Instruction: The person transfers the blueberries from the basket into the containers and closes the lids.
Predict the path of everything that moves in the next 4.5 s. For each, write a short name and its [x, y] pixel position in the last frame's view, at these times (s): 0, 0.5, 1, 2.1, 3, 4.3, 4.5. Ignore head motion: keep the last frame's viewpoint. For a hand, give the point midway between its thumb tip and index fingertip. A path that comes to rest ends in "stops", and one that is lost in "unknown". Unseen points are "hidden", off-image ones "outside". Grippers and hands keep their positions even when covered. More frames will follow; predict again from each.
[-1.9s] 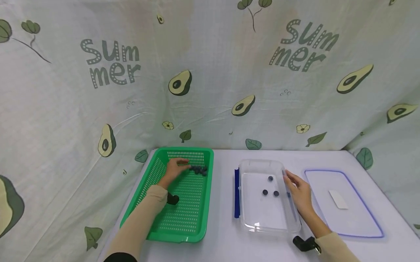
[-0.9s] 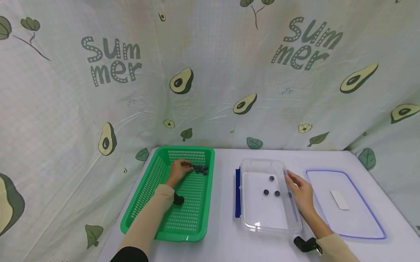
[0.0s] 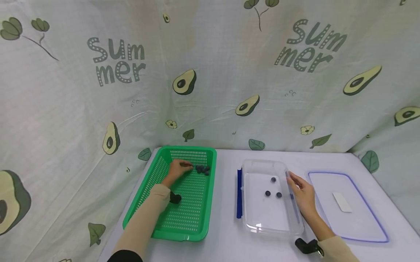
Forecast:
blueberry: [193, 167] [194, 162] [196, 158] [223, 158] [244, 161] [260, 180] [260, 180]
left hand: [192, 167] [193, 164] [196, 159] [222, 157] [243, 160] [262, 174] [259, 171]

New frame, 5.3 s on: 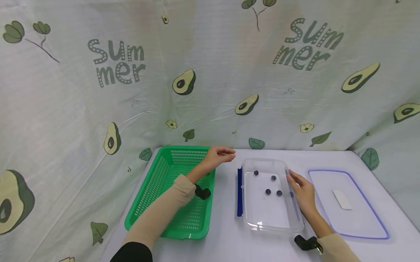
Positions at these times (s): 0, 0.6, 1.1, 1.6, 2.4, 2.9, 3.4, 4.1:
left hand: [236, 156] [211, 154] [202, 159] [201, 167] [201, 171] stops

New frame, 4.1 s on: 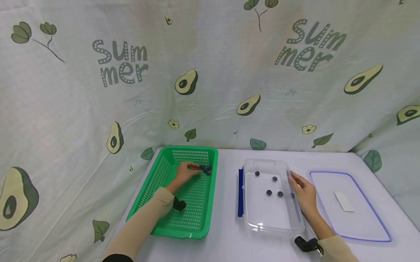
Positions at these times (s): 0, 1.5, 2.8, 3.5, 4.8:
blueberry: [200, 170] [215, 161] [250, 168] [258, 176] [264, 183]
left hand: [200, 170] [215, 163] [252, 170] [260, 174] [226, 155]

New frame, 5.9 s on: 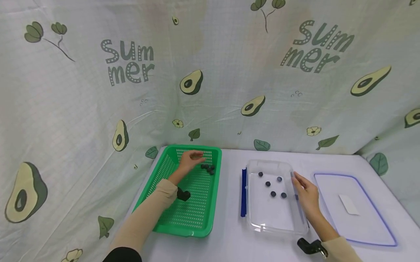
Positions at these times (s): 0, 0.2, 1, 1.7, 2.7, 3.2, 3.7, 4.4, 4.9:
blueberry: [203, 167] [203, 167] [203, 166] [203, 165] [203, 165] [203, 160] [207, 155] [216, 153] [230, 157]
left hand: [204, 158] [202, 160] [203, 166] [203, 167] [202, 166] [204, 161] [206, 157] [216, 155] [229, 158]

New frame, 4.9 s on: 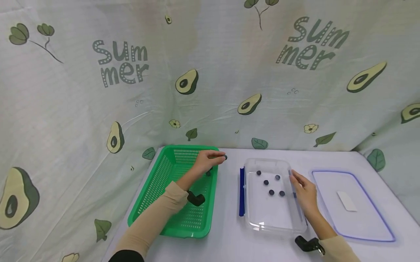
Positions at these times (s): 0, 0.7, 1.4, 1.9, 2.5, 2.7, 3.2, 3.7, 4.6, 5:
blueberry: [226, 157] [241, 163] [255, 169] [261, 175] [274, 198] stops
left hand: [226, 158] [243, 163] [259, 171] [264, 175] [266, 178] [265, 176] [259, 171] [248, 164] [218, 154] [209, 159]

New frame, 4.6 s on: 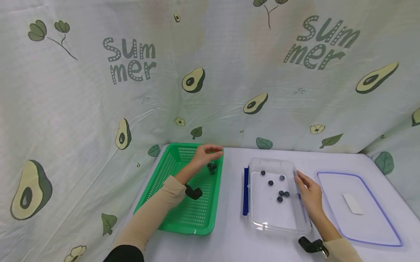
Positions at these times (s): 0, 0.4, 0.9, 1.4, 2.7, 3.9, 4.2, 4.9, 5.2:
blueberry: [213, 172] [213, 172] [213, 172] [213, 172] [215, 172] [211, 164] [212, 161] [214, 156] [220, 157]
left hand: [223, 153] [214, 158] [212, 167] [213, 172] [215, 174] [211, 165] [211, 163] [214, 156] [219, 157]

